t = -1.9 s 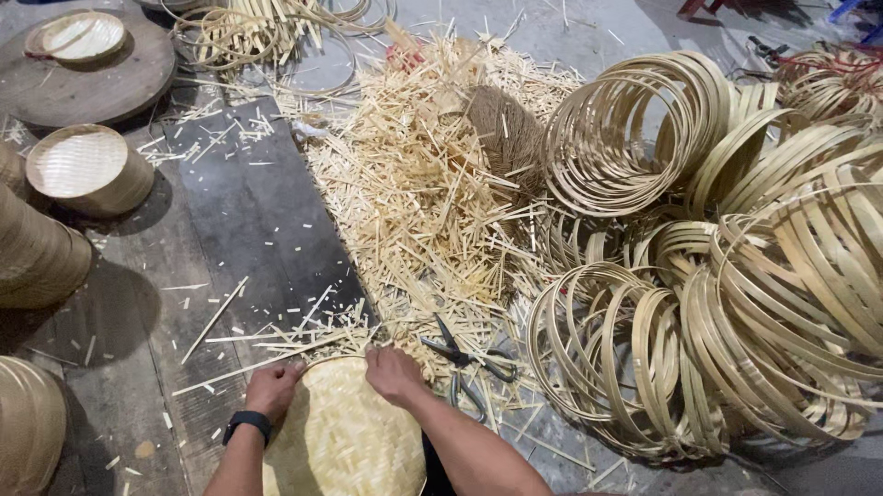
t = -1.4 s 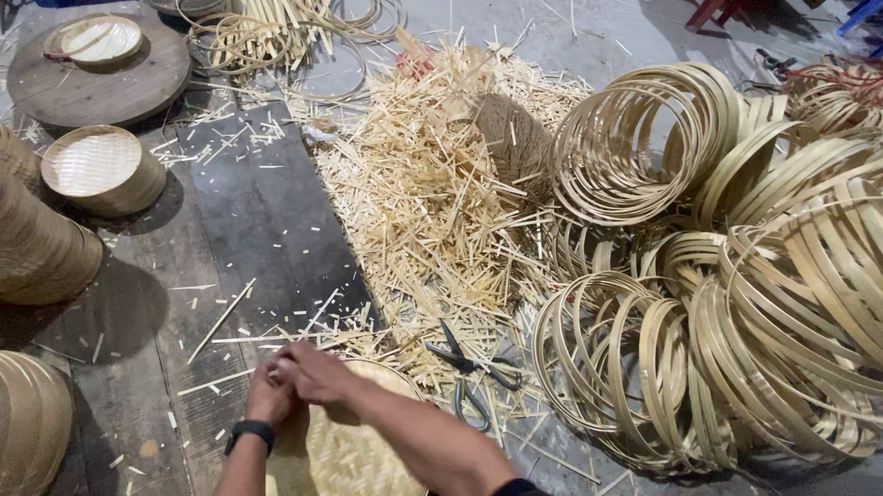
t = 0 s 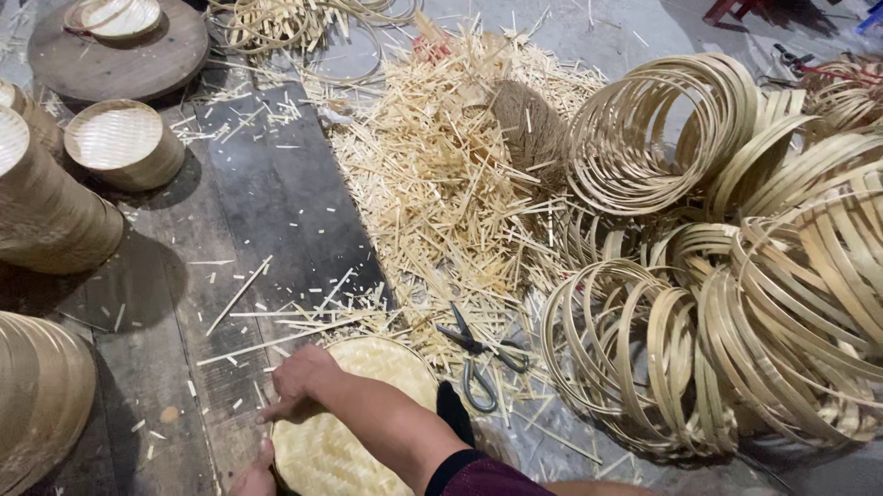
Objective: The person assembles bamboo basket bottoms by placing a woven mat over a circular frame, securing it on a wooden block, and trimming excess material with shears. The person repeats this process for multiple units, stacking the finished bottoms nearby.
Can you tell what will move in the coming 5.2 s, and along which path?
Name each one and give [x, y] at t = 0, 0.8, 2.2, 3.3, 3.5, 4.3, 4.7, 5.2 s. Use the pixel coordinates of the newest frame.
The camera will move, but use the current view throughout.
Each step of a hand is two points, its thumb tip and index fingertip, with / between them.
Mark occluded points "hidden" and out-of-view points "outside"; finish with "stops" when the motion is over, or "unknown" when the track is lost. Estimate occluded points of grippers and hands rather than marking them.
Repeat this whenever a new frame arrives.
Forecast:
woven bamboo mat: [353, 416] [349, 422] [365, 418] [392, 435] [379, 436] [362, 421] stops
round wooden block: hidden hidden [367, 421] [390, 439] [377, 440] [362, 424] stops
metal shears: [477, 351] [477, 351] [477, 351] [477, 351] [477, 351] [486, 376] [464, 388] [450, 375]
left hand: [269, 427]/[267, 423] [281, 445]/[259, 447] [268, 444]/[284, 443] outside/[396, 467] [392, 453]/[356, 428] [413, 410]/[369, 378] stops
right hand: [260, 422]/[302, 402] outside [446, 359]/[425, 365] [416, 408]/[410, 381] [472, 366]/[479, 347] [478, 406]/[490, 404] [469, 404]/[485, 387] [466, 391]/[470, 366]

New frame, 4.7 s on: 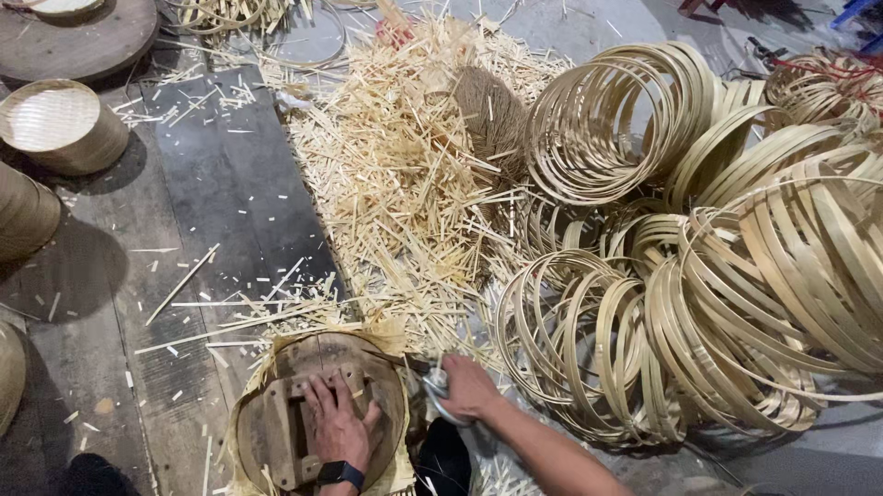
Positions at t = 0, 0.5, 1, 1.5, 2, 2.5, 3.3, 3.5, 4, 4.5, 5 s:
metal shears: [429, 379] [417, 366] [393, 355] [391, 349] [400, 350] [393, 349] [391, 350] [409, 353] [412, 360] [412, 352] [407, 353]
left hand: [374, 404]/[333, 367] [377, 406]/[337, 367] [372, 422]/[345, 370] [359, 443]/[356, 382] [347, 451]/[365, 397] [376, 423]/[333, 387] [368, 460]/[350, 397] [354, 458]/[354, 401] [356, 473]/[352, 411] [338, 460]/[352, 419] [350, 460]/[344, 410]
right hand: [433, 394]/[450, 378] [431, 382]/[437, 357] [423, 374]/[425, 338] [417, 363]/[419, 338] [423, 359]/[427, 343] [425, 361]/[426, 344] [421, 361]/[432, 356] [429, 365]/[433, 358] [428, 375]/[436, 355] [428, 358]/[435, 347] [433, 362]/[427, 342]

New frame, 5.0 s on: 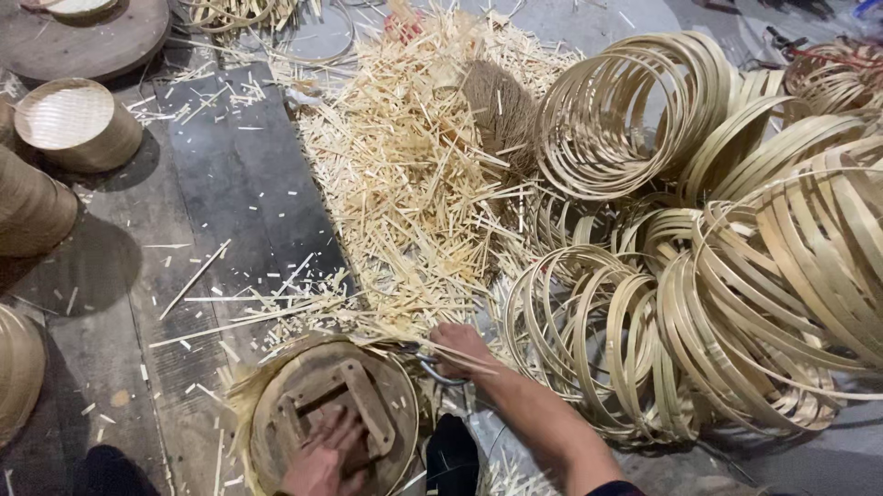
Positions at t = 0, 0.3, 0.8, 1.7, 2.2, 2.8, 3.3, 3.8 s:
metal shears: [417, 351] [396, 353] [396, 352] [395, 357] [400, 358] [414, 368] [411, 360] [408, 358]
left hand: [359, 457]/[353, 408] [388, 402]/[336, 374] [389, 425]/[363, 368] [398, 403]/[339, 392] [394, 424]/[352, 396] [395, 442]/[360, 397] [389, 464]/[363, 409] [369, 478]/[366, 420]
right hand: [442, 362]/[437, 341] [415, 361]/[418, 336] [424, 359]/[426, 339] [417, 366]/[425, 335] [428, 374]/[427, 336] [423, 362]/[430, 346] [424, 355]/[429, 342] [429, 356]/[424, 332]

